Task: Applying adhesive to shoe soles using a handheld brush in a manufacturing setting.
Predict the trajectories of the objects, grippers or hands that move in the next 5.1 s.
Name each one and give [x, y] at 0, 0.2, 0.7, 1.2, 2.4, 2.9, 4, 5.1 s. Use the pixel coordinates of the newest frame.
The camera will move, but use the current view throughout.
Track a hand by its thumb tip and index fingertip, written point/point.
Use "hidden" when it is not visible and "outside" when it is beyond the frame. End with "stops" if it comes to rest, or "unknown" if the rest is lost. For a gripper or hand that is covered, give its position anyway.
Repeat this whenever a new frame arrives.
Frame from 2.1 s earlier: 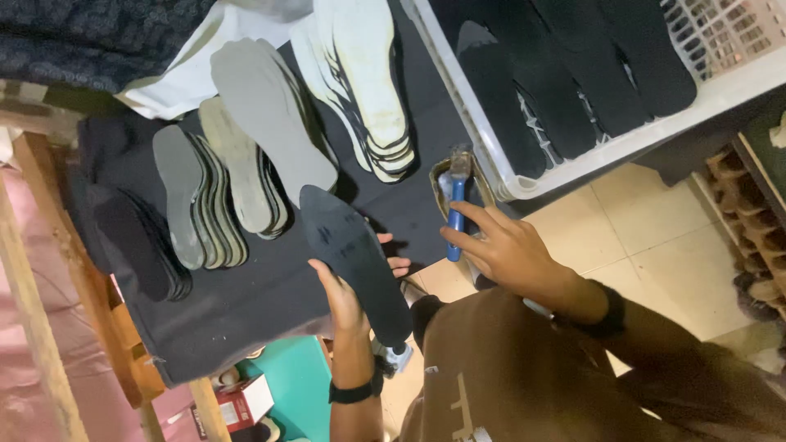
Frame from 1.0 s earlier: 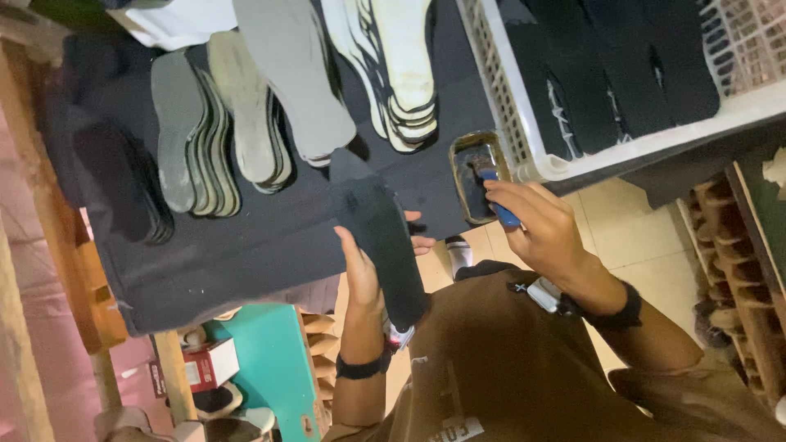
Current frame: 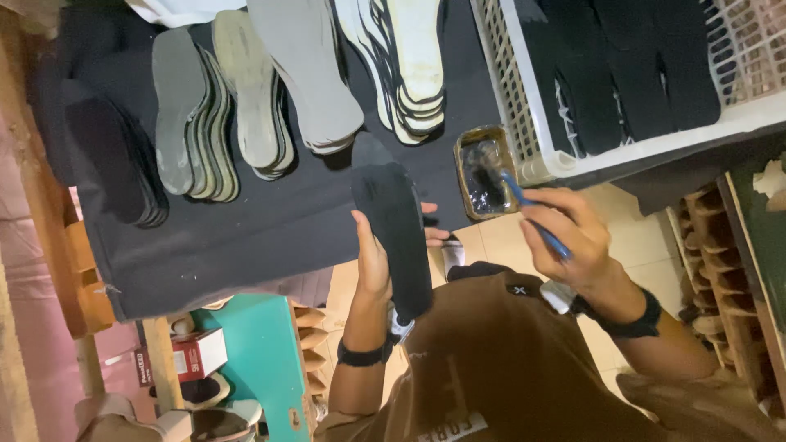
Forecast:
blue-handled glue brush: [523, 209] [522, 218] [501, 230] [463, 289] [477, 182] [485, 211] [469, 242] [480, 179]
black pointed insole: [394, 225] [396, 229] [412, 212] [399, 218] [409, 214] [400, 206] [392, 201] [416, 213]
left hand: [353, 213]/[422, 203] [352, 210]/[422, 195] [372, 199]/[438, 191] [350, 195]/[420, 170] [355, 193]/[432, 191] [347, 183]/[419, 160] [343, 174]/[408, 155] [376, 185]/[443, 189]
right hand: [522, 217]/[529, 208] [520, 225]/[523, 216] [506, 257]/[507, 247] [485, 311]/[466, 296] [475, 217]/[473, 197] [480, 237]/[473, 215] [473, 264]/[465, 247] [474, 206]/[475, 179]

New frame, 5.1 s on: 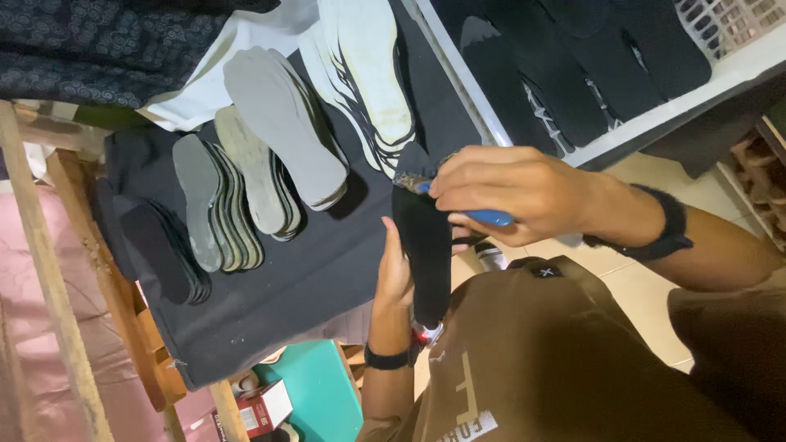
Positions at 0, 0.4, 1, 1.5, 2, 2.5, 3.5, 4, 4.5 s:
blue-handled glue brush: [452, 201] [455, 248] [460, 242] [469, 218] [444, 291] [429, 315] [458, 301] [436, 353] [344, 393]
black pointed insole: [424, 236] [411, 231] [416, 195] [428, 187] [384, 192] [363, 204] [384, 233] [350, 249] [294, 270]
left hand: [381, 218]/[446, 208] [364, 213]/[414, 185] [392, 207]/[428, 199] [405, 217]/[420, 186] [376, 218]/[388, 188] [357, 229]/[361, 200] [376, 265]/[386, 233] [343, 281]/[347, 253] [284, 295]/[293, 269]
right hand: [454, 226]/[446, 203] [463, 266]/[450, 254] [483, 280]/[461, 253] [470, 236]/[462, 221] [460, 310]/[441, 300] [453, 342]/[428, 324] [458, 315]/[448, 303] [440, 367]/[429, 360] [350, 407]/[338, 398]

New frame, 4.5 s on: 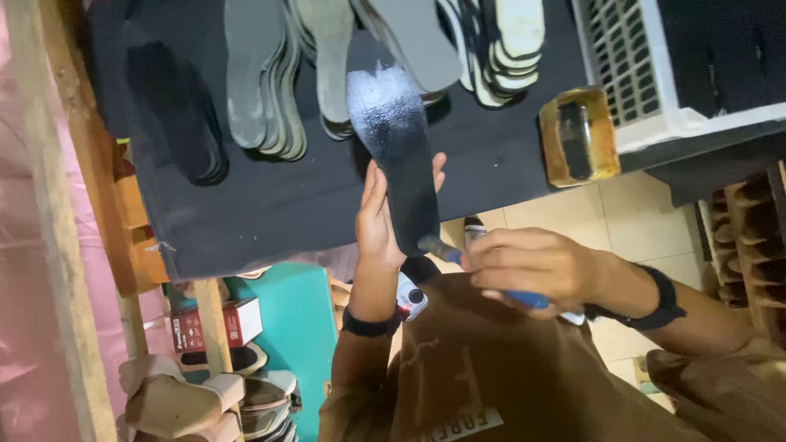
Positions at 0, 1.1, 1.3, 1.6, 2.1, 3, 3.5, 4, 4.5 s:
blue-handled glue brush: [483, 271] [441, 261] [443, 297] [543, 253] [671, 234] outside outside [717, 112] [618, 78]
black pointed insole: [395, 141] [347, 168] [357, 160] [410, 153] [540, 137] [694, 187] [607, 188] [515, 183] [480, 135]
left hand: [376, 169]/[392, 140] [332, 201]/[353, 175] [342, 188]/[361, 161] [390, 175]/[407, 149] [521, 166]/[543, 137] [684, 217]/[682, 186] [604, 216]/[604, 185] [510, 210]/[501, 175] [460, 159]/[473, 134]
right hand: [485, 289]/[479, 275] [410, 277]/[407, 264] [421, 311]/[427, 303] [525, 272]/[526, 262] [682, 240]/[686, 232] outside outside [737, 140]/[757, 113] [583, 124]/[607, 79]

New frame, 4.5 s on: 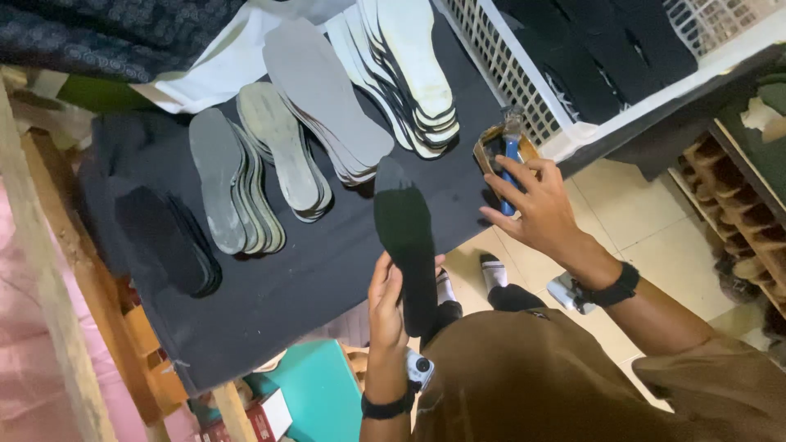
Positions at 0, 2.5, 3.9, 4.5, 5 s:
blue-handled glue brush: [510, 165] [525, 119] stops
left hand: [394, 267]/[403, 242] [471, 192]/[467, 188] [403, 281]/[402, 265] [260, 265]/[249, 260] [215, 224]/[182, 236]

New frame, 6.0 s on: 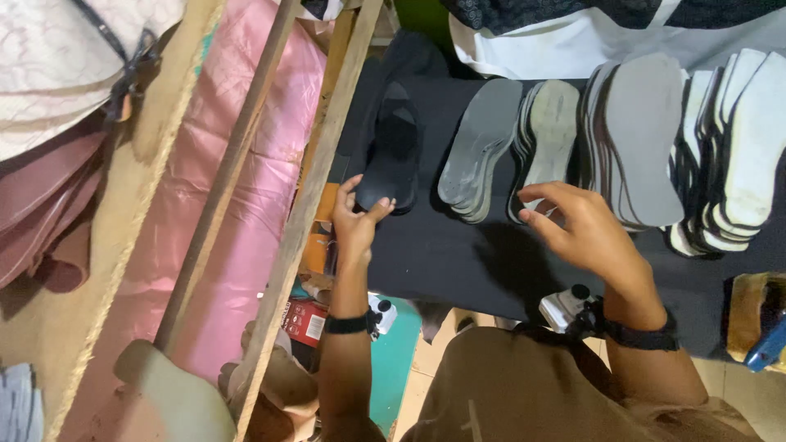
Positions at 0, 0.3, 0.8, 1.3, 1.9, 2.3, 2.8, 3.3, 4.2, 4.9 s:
blue-handled glue brush: [770, 341] [770, 341] [770, 341] [770, 341] [770, 341] outside outside outside [741, 363] [700, 360]
black pointed insole: [392, 152] [424, 179] [574, 222] outside outside [756, 279] [719, 282] [732, 286] [706, 273] [674, 276]
left hand: [386, 205]/[363, 179] [420, 245]/[390, 209] [522, 312]/[502, 275] [765, 363]/[756, 304] outside [726, 294]/[726, 277] [711, 290]/[730, 285] [687, 246]/[760, 277] [659, 228]/[732, 248] [624, 226]/[704, 247]
right hand: [523, 217]/[522, 197] [496, 227]/[486, 206] [584, 262]/[573, 237] outside/[769, 334] outside outside outside outside outside [740, 402]/[746, 376]

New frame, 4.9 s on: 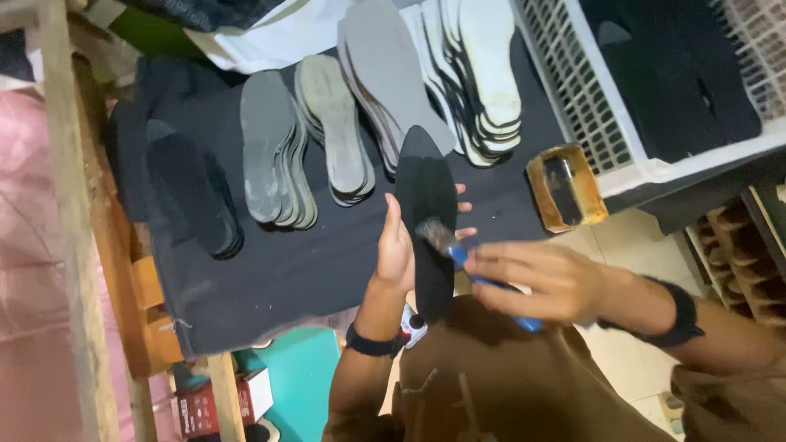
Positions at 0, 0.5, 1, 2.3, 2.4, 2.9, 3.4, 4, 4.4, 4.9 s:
blue-handled glue brush: [479, 274] [516, 213] [497, 283] [510, 307] [524, 335] [525, 271] [598, 323] [676, 351] [718, 287] outside
black pointed insole: [429, 221] [444, 225] [428, 220] [446, 231] [441, 232] [477, 239] [507, 211] [561, 211] [613, 222] [701, 238]
left hand: [385, 194]/[449, 181] [403, 200]/[469, 193] [386, 195]/[449, 180] [403, 204]/[465, 185] [397, 204]/[459, 184] [434, 206]/[494, 191] [451, 188]/[520, 161] [512, 196]/[570, 163] [568, 202]/[623, 168] [650, 223]/[711, 186]
right hand: [494, 302]/[484, 283] [517, 235]/[515, 214] [510, 300]/[501, 285] [526, 333]/[524, 315] [534, 357]/[530, 339] [543, 308]/[542, 290] [636, 356]/[626, 336] [740, 380]/[723, 359] outside outside

